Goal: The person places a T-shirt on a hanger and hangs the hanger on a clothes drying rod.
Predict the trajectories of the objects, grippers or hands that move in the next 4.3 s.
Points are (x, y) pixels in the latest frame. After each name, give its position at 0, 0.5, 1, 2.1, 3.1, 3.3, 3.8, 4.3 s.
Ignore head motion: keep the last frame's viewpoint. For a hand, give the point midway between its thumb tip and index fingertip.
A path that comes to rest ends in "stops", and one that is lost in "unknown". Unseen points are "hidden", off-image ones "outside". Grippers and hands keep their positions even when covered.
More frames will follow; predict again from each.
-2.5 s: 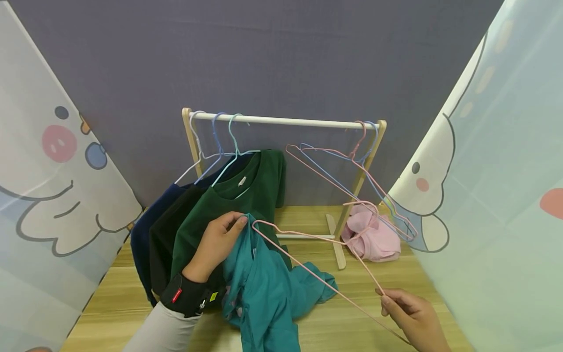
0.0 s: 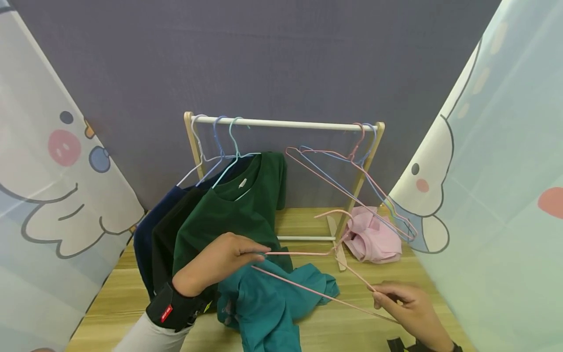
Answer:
teal T-shirt: (271, 303) (272, 305) (273, 304) (270, 291) (271, 290) (273, 290) (286, 283) (298, 277)
pink wire hanger: (327, 272) (303, 273) (295, 266) (285, 228) (271, 227) (268, 226) (265, 227) (267, 231)
left hand: (263, 261) (290, 264) (298, 258) (284, 224) (267, 219) (263, 217) (259, 219) (263, 228)
right hand: (376, 302) (348, 300) (337, 291) (273, 302) (287, 292) (296, 287) (337, 260) (358, 243)

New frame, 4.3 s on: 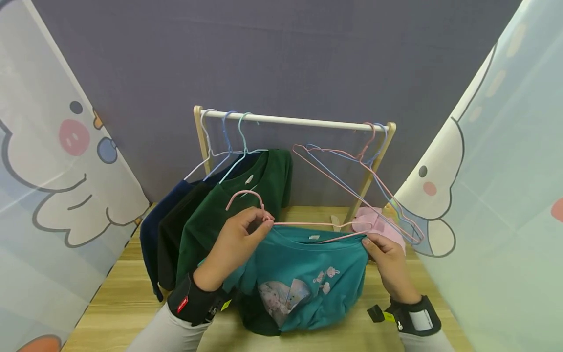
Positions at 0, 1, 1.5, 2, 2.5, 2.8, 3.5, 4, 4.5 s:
teal T-shirt: (304, 276) (308, 280) (299, 289) (294, 292) (294, 290) stops
pink wire hanger: (274, 229) (278, 239) (289, 249) (295, 249) (298, 248) (303, 247) (316, 247) (306, 251) (295, 244)
left hand: (270, 226) (271, 242) (289, 252) (298, 252) (287, 252) (274, 251) (258, 254) (270, 255) (256, 248)
right hand: (364, 244) (376, 239) (335, 251) (302, 256) (308, 256) (316, 251) (332, 252) (322, 257) (332, 258)

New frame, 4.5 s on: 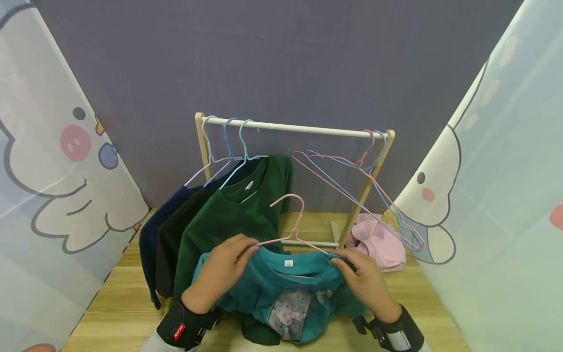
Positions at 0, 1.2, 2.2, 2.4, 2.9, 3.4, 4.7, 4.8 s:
teal T-shirt: (290, 295) (291, 292) (290, 294) (292, 292) (325, 268) (328, 276) (308, 237) (307, 231)
pink wire hanger: (295, 249) (311, 250) (323, 260) (331, 256) (379, 226) (347, 226) (316, 167) (316, 159)
dark green shirt: (233, 221) (233, 221) (233, 221) (233, 221) (233, 221) (233, 221) (239, 250) (239, 251)
left hand: (256, 253) (232, 253) (231, 255) (229, 253) (222, 248) (199, 219) (209, 226) (209, 226)
right hand: (333, 264) (365, 278) (367, 303) (374, 299) (406, 279) (368, 284) (321, 221) (318, 210)

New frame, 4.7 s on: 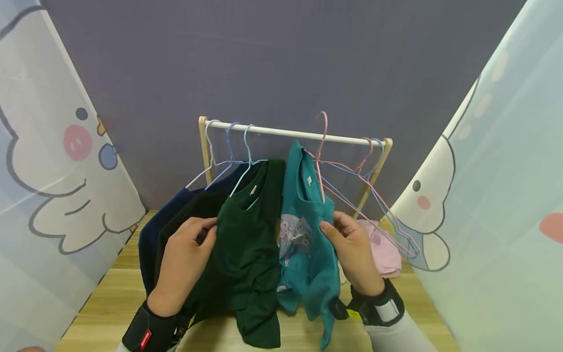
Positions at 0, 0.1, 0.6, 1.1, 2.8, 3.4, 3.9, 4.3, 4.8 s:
teal T-shirt: (308, 240) (308, 234) (290, 245) (277, 252) (280, 248) stops
pink wire hanger: (317, 171) (317, 163) (296, 168) (284, 172) stops
pink T-shirt: (382, 250) (382, 250) (382, 250) (382, 250) (363, 247) (365, 248) (370, 261) (369, 280) (349, 300)
dark green shirt: (248, 246) (249, 247) (246, 247) (238, 244) (236, 239) stops
right hand: (321, 224) (318, 214) (290, 208) (271, 216) (361, 239) (360, 246) (366, 261) (362, 279) (352, 308)

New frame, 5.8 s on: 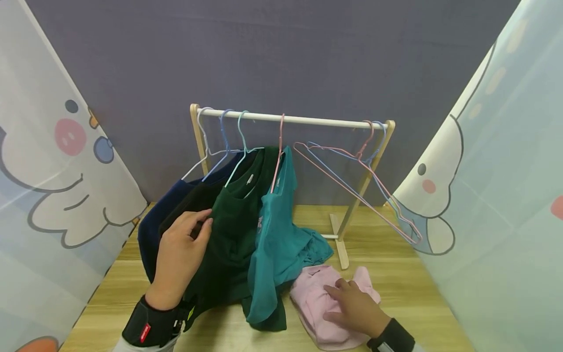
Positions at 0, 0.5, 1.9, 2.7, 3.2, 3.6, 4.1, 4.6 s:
pink wire hanger: (358, 177) (358, 177) (356, 176) (356, 175) (361, 170) (360, 202) (347, 248) (342, 252)
dark green shirt: (234, 231) (235, 232) (229, 234) (229, 236) (228, 236) (230, 232) (235, 230) (222, 224)
left hand: (205, 219) (204, 219) (204, 219) (203, 220) (203, 221) (203, 218) (204, 217) (242, 238)
right hand: (325, 310) (315, 314) (391, 199) (386, 201) (394, 198) (399, 238) (379, 284) (370, 287)

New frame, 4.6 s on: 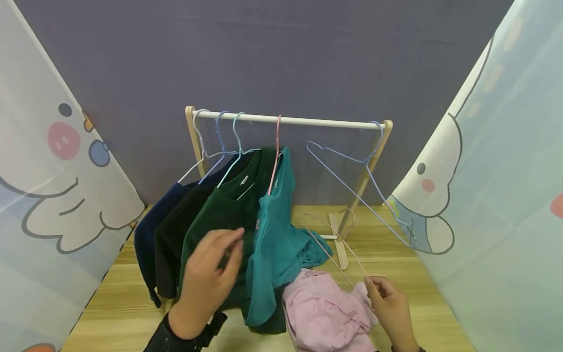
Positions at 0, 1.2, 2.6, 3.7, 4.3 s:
pink T-shirt: (325, 313) (326, 310) (324, 304) (306, 290) (303, 289)
pink wire hanger: (340, 252) (335, 251) (335, 253) (339, 246) (366, 257)
left hand: (239, 242) (285, 313) (296, 287) (275, 229) (264, 231)
right hand: (369, 288) (363, 288) (361, 289) (370, 285) (411, 296)

